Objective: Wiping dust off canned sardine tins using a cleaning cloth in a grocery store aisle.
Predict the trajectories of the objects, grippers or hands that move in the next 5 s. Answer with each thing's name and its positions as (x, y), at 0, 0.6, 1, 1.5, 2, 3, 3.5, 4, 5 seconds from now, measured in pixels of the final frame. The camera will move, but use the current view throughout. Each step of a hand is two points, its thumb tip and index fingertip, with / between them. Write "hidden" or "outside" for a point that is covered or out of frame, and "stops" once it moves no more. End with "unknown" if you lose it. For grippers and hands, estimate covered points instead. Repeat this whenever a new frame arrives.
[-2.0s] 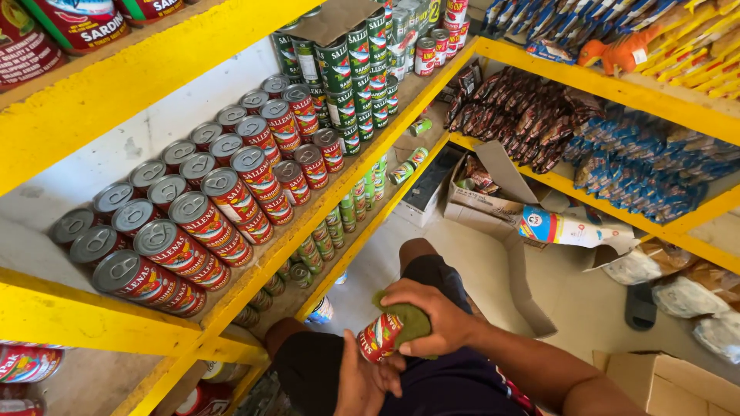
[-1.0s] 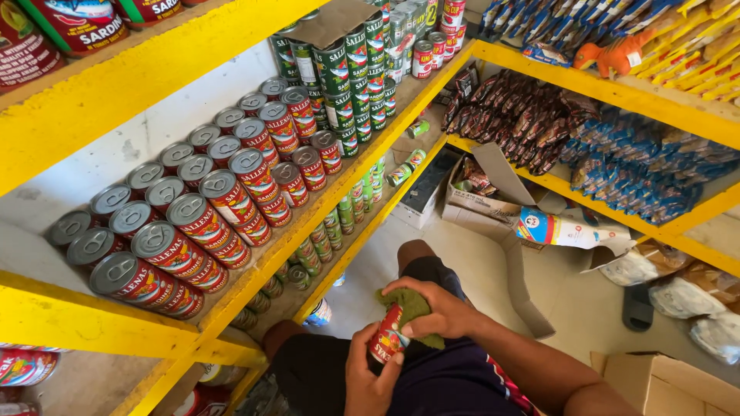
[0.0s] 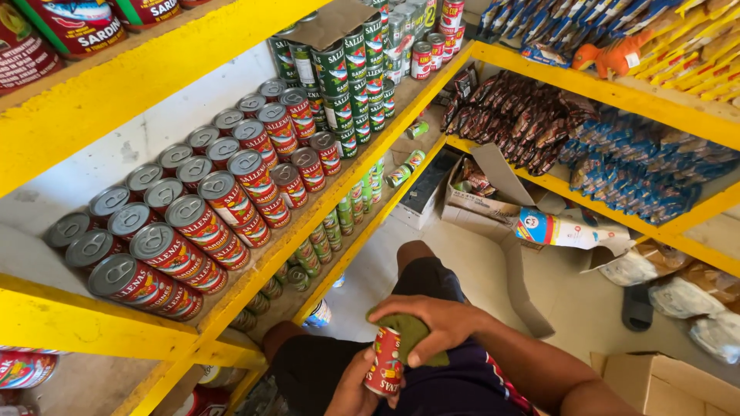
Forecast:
red sardine can: (386, 359) (382, 343) (395, 356) (389, 353) (362, 339) (374, 336) (377, 346) stops
olive green cleaning cloth: (412, 334) (405, 323) (415, 323) (405, 326) (380, 327) (396, 323) (393, 319) (391, 334) (393, 322)
left hand: (367, 351)/(394, 357) (377, 345)/(380, 327) (376, 347)/(404, 342) (390, 353)/(386, 331) (357, 344)/(361, 319) (356, 334)/(364, 329) (385, 351)/(367, 332) (358, 335)/(379, 338) (354, 335)/(380, 334)
right hand: (411, 360)/(375, 317) (400, 348)/(377, 316) (416, 348)/(389, 329) (402, 348)/(377, 325) (374, 347)/(365, 293) (393, 346)/(374, 305) (390, 323)/(371, 318) (387, 361)/(368, 327) (391, 315)/(369, 300)

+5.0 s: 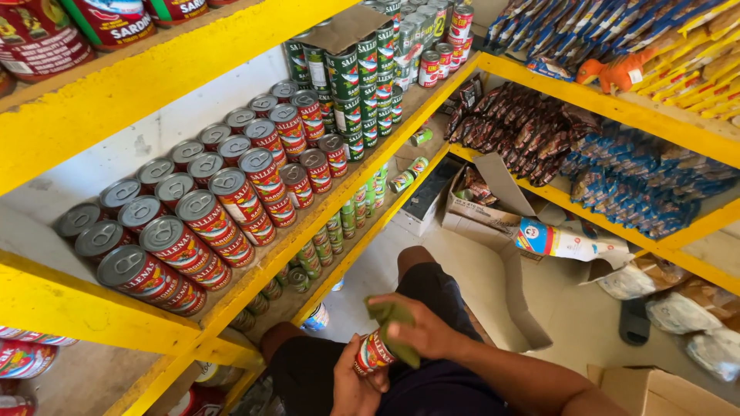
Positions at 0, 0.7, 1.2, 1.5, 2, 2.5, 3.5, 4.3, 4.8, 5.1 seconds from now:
red sardine can: (375, 352) (367, 351) (369, 349) (366, 351) (369, 348) (365, 351) (349, 361) (356, 357) (364, 367) (367, 344)
olive green cleaning cloth: (395, 326) (393, 340) (399, 324) (384, 334) (396, 337) (390, 334) (412, 321) (379, 330) (386, 358) (392, 317)
left hand: (354, 339)/(380, 339) (340, 345)/(354, 337) (340, 347)/(352, 338) (345, 345)/(354, 338) (343, 345)/(356, 338) (337, 345)/(351, 339) (322, 356)/(340, 347) (352, 360)/(344, 342) (348, 350)/(364, 343) (370, 356)/(352, 333)
right hand: (393, 319)/(371, 303) (390, 348)/(378, 303) (391, 330)/(393, 298) (386, 348)/(377, 307) (395, 343)/(383, 317) (397, 343)/(380, 323) (412, 342)/(397, 313) (371, 345)/(352, 317) (373, 393)/(358, 351) (386, 328)/(371, 302)

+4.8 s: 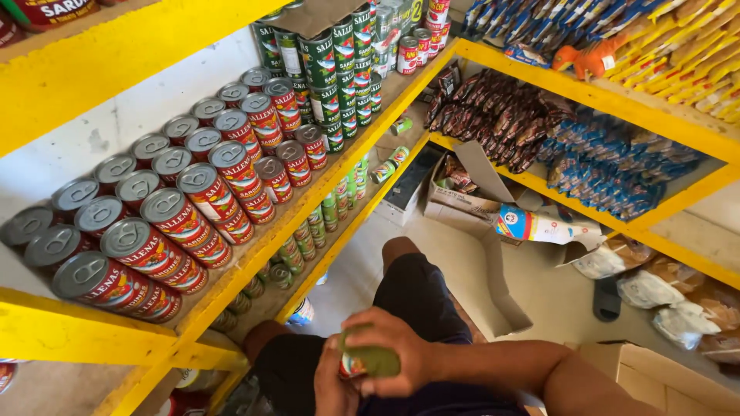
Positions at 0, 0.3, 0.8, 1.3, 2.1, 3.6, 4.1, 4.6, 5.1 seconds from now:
red sardine can: (353, 363) (355, 341) (380, 358) (339, 334) (364, 335) (366, 352) (366, 342) (361, 356) (369, 342)
olive green cleaning cloth: (376, 356) (380, 313) (374, 306) (367, 352) (389, 309) (393, 330) (394, 320) (390, 341) (391, 315)
left hand: (336, 347)/(352, 339) (358, 352)/(339, 330) (368, 365)/(374, 333) (341, 347)/(329, 324) (364, 349)/(347, 323) (366, 355)/(355, 341) (375, 357)/(353, 335) (330, 335)/(373, 343) (374, 353)/(358, 331)
right hand: (364, 392)/(347, 351) (375, 324)/(358, 298) (367, 320)/(350, 290) (364, 385)/(347, 331) (390, 333)/(364, 297) (384, 322)/(369, 322) (392, 319)/(372, 310) (387, 362)/(363, 319) (390, 312)/(370, 307)

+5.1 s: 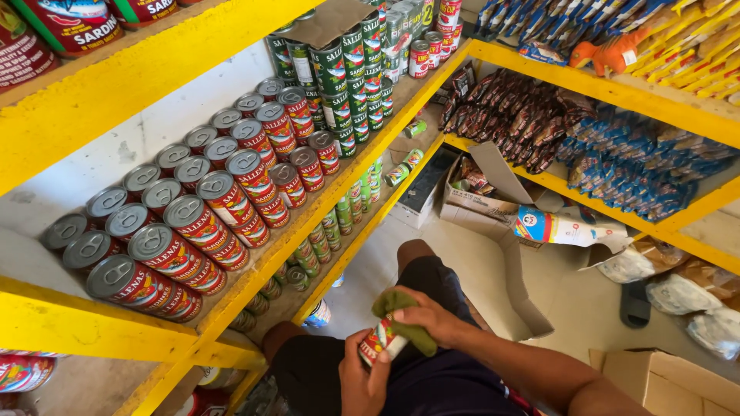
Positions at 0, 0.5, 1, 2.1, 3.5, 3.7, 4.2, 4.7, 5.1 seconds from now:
red sardine can: (383, 343) (370, 363) (390, 349) (399, 366) (375, 354) (374, 346) (380, 360) (385, 363) (367, 362)
olive green cleaning cloth: (404, 317) (395, 353) (404, 318) (390, 311) (397, 344) (402, 327) (399, 338) (378, 319) (361, 350)
left hand: (388, 354)/(372, 332) (347, 339)/(382, 360) (405, 369)/(378, 340) (389, 369)/(391, 332) (355, 340)/(388, 351) (371, 350)/(376, 338) (349, 342)/(384, 344) (380, 359)/(386, 335) (339, 348)/(351, 328)
right hand: (402, 314)/(383, 309) (395, 386)/(372, 335) (397, 314)/(378, 313) (384, 316)/(365, 288) (398, 378)/(374, 323) (395, 346)/(378, 311) (403, 364)/(380, 323) (377, 330)/(361, 292) (354, 369)/(342, 315)

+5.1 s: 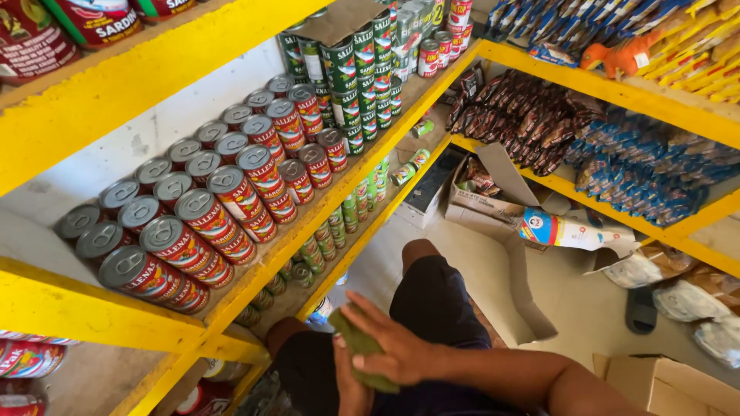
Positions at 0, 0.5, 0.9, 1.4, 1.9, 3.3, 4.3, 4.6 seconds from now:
red sardine can: (368, 360) (346, 359) (379, 367) (372, 369) (366, 371) (353, 368) stops
olive green cleaning cloth: (363, 347) (367, 363) (372, 336) (362, 355) (360, 338) (356, 342) stops
left hand: (340, 346)/(353, 326) (323, 345)/(345, 326) (350, 341)/(386, 334) (324, 341)/(344, 320) (339, 341)/(360, 326) (325, 339)/(352, 323) stops
right hand: (356, 365)/(344, 312) (368, 385)/(349, 328) (375, 351)/(348, 325) (367, 380)/(345, 339) (362, 345)/(346, 304) (357, 344)/(341, 307) stops

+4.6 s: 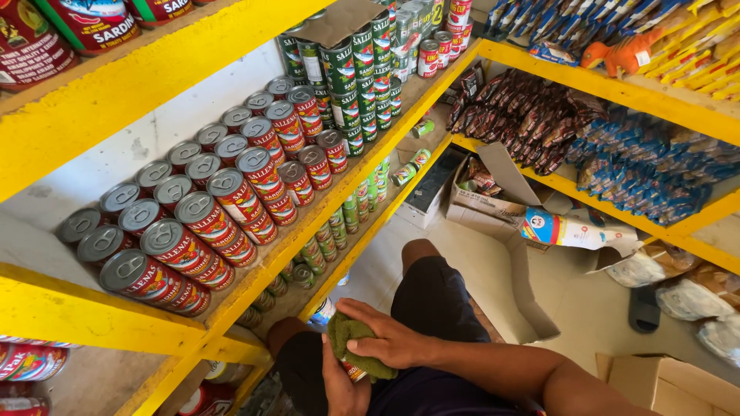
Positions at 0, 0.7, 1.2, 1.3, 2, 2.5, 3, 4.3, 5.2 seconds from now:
red sardine can: (353, 369) (353, 366) (354, 368) (353, 368) (348, 372) (335, 346) (323, 322) (365, 320) (346, 278)
olive green cleaning cloth: (354, 341) (354, 340) (355, 342) (354, 341) (351, 347) (354, 357) (349, 357) (373, 286) (369, 299)
left hand: (323, 338)/(350, 323) (324, 336)/(350, 322) (325, 338)/(350, 324) (325, 338)/(350, 323) (320, 339)/(344, 327) (325, 346)/(348, 331) (306, 339)/(334, 321) (344, 297)/(351, 274) (341, 294)/(342, 268)
right hand: (357, 345)/(340, 309) (358, 345)/(341, 308) (359, 346)/(342, 310) (359, 346)/(342, 310) (355, 358)/(342, 312) (350, 371)/(335, 318) (352, 375)/(338, 321) (380, 285)/(362, 248) (367, 297)/(363, 246)

